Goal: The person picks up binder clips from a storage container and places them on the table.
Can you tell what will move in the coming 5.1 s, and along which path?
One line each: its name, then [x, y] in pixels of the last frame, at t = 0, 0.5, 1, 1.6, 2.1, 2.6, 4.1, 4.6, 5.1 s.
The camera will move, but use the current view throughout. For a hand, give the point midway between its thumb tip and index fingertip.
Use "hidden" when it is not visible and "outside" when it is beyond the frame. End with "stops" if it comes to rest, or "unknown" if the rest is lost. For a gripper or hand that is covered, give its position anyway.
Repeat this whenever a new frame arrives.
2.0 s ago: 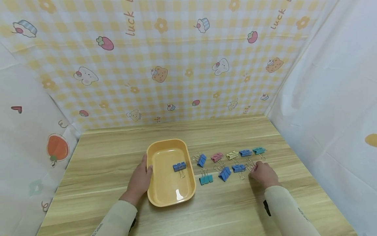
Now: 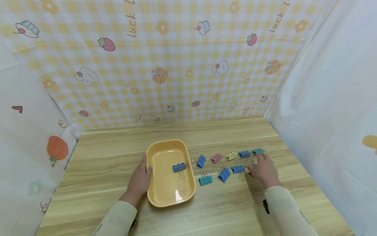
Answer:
right hand: [252, 160] [248, 156] [236, 153] [224, 151] [212, 153] [200, 155] [171, 168] stops

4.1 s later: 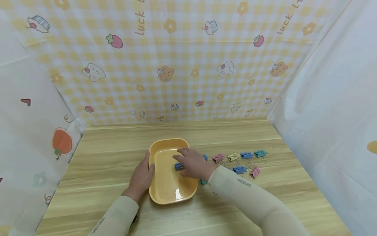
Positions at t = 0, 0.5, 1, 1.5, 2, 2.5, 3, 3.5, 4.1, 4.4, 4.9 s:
blue binder clip: [179, 167] [179, 167] [179, 167] hidden hidden hidden hidden hidden [173, 168] [172, 165] [172, 159]

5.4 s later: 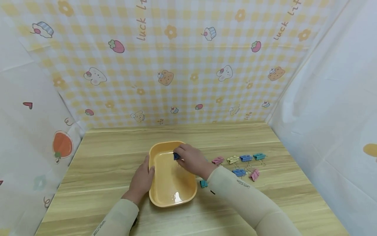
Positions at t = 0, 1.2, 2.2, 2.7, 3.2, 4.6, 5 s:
blue binder clip: [177, 156] [193, 151] [211, 150] [222, 150] [231, 150] [253, 156] [258, 160]
right hand: [173, 158] [188, 152] [208, 151] [218, 152] [227, 152] [251, 157] [257, 161]

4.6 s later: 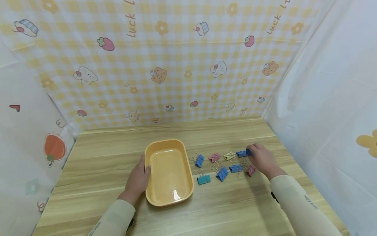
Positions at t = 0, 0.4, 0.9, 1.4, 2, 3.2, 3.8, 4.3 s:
blue binder clip: [249, 152] [254, 155] [258, 160] [259, 161] [259, 163] stops
right hand: [247, 153] [253, 157] [257, 162] [257, 164] stops

